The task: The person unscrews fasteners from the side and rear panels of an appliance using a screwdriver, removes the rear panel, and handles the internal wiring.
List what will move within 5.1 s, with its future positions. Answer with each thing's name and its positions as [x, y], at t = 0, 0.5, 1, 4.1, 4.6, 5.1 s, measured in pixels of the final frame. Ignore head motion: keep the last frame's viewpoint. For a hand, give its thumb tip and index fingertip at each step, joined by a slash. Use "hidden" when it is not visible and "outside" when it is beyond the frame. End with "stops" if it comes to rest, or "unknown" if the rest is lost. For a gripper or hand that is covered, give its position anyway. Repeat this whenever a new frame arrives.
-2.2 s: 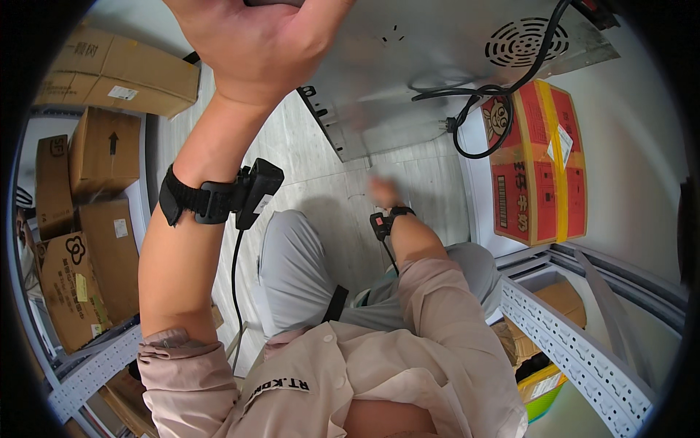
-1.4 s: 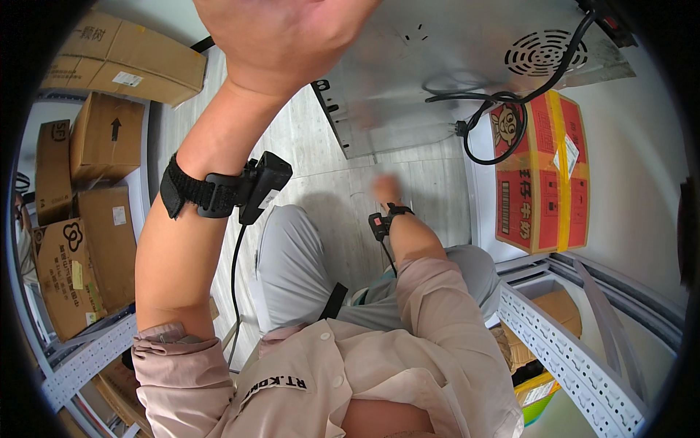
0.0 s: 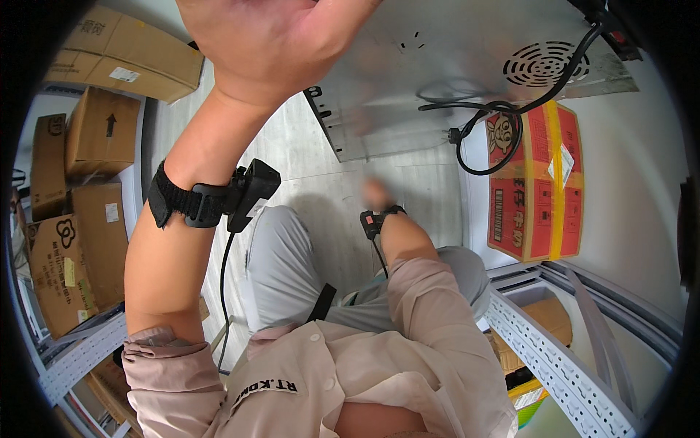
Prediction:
gray metal panel with round vent: [432, 83] [450, 82] [436, 75] hidden [431, 80] [431, 78]
right hand: [363, 187]/[364, 186] [378, 183]/[384, 181] [363, 182]/[370, 185] [362, 187]/[363, 184] [364, 183]/[371, 188] [361, 184]/[362, 192]

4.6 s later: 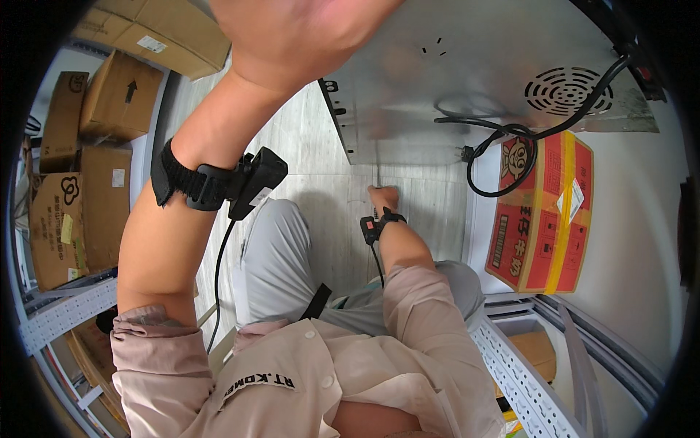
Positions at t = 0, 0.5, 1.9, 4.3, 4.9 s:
gray metal panel with round vent: [451, 88] [451, 86] [432, 85] hidden [424, 123]
right hand: [372, 188]/[378, 194] [369, 189]/[369, 196] [373, 188]/[375, 187] [373, 204]/[373, 207] [377, 195]/[375, 202]

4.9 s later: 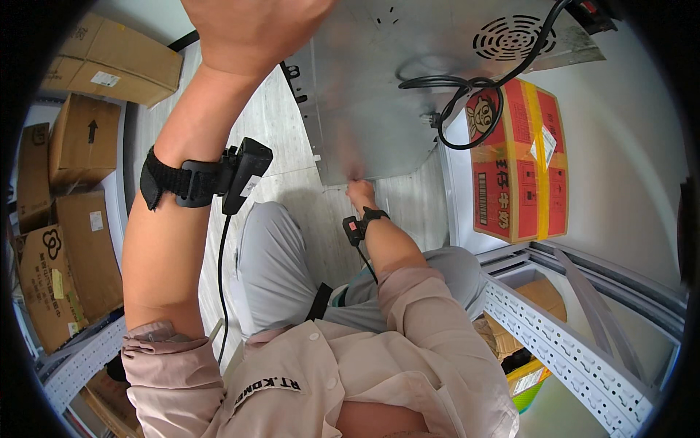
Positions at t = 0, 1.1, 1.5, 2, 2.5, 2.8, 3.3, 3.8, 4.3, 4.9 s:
gray metal panel with round vent: [388, 82] [344, 102] [371, 126] [373, 122] [392, 137] [402, 145] [398, 145] [375, 159] [356, 183] [341, 191]
black power cord: [472, 93] [472, 93] [472, 93] [472, 93] [472, 93] [472, 93] [472, 93] [472, 93] [482, 173] hidden
right hand: [352, 181]/[352, 188] [403, 176]/[416, 182] [556, 79]/[548, 74] [538, 81]/[529, 79] [549, 113]/[541, 103] [553, 117]/[547, 104] [552, 109]/[544, 86] [528, 101]/[520, 87] [467, 132]/[457, 112] [641, 254]/[607, 243]

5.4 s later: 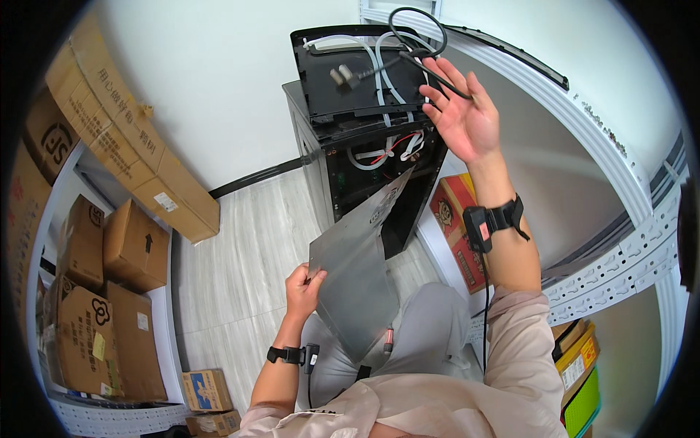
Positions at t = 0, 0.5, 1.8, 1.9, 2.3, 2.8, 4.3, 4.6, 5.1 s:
gray metal panel with round vent: [355, 268] [344, 286] [367, 278] [368, 272] [362, 233] [285, 257] [235, 326] [243, 331] [269, 317]
black power cord: [413, 53] [412, 68] hidden hidden hidden hidden hidden hidden hidden
left hand: [323, 273]/[318, 276] [307, 296]/[304, 297] [341, 269]/[334, 270] [347, 261]/[339, 263] [318, 241]/[311, 239] [224, 243]/[217, 236] [197, 299]/[194, 311] [215, 299]/[206, 296] [245, 317]/[226, 306]
right hand: [472, 77]/[439, 62] [416, 62]/[415, 91] [439, 238]/[440, 250] [432, 243]/[434, 253] [402, 275]/[411, 277] [403, 280]/[411, 281] [324, 358]/[341, 353] [330, 365]/[346, 353] [331, 362]/[345, 353]

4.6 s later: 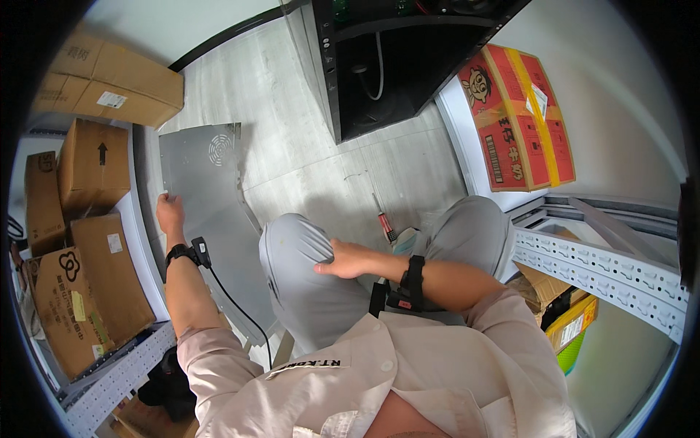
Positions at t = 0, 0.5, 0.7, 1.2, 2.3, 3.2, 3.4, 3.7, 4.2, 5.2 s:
gray metal panel with round vent: [213, 224] [244, 200] [248, 196] [230, 213] [226, 182] [226, 162] stops
left hand: [177, 194]/[168, 193] [216, 204]/[194, 196] [265, 236]/[250, 227] [282, 278]/[291, 280] [265, 261]/[257, 257] [260, 302]/[257, 300] [260, 302]/[257, 300] [265, 294]/[260, 292] [265, 287]/[262, 285] [347, 75]/[306, 48]
right hand: [316, 269]/[337, 248] [317, 267]/[335, 248] [317, 264]/[334, 245] [328, 252]/[349, 230] [363, 208]/[371, 208] [364, 192]/[365, 172] [363, 196]/[370, 177] [371, 189]/[374, 186] [373, 187]/[376, 185] unknown

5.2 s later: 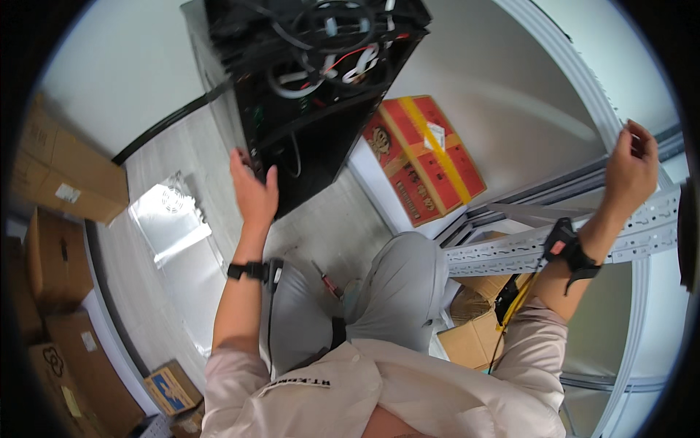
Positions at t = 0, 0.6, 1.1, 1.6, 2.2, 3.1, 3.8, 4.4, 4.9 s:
red-handled screwdriver: [330, 285] [330, 285] [330, 285] [330, 285] [330, 285] [330, 276] [343, 219] [365, 224] [370, 216]
left hand: [271, 167]/[237, 149] [262, 176]/[231, 150] [242, 183]/[218, 165] [243, 182]/[218, 153] [240, 181]/[212, 156] [244, 185]/[224, 160] [251, 178]/[224, 149] [246, 179]/[222, 149] [241, 168]/[208, 153]
right hand: [628, 129]/[630, 122] [640, 124]/[643, 122] [635, 119]/[638, 115] [619, 114]/[622, 117] [589, 148]/[592, 141] [326, 294]/[326, 290] [346, 222]/[340, 219] [373, 227]/[356, 210] [372, 223]/[358, 212]

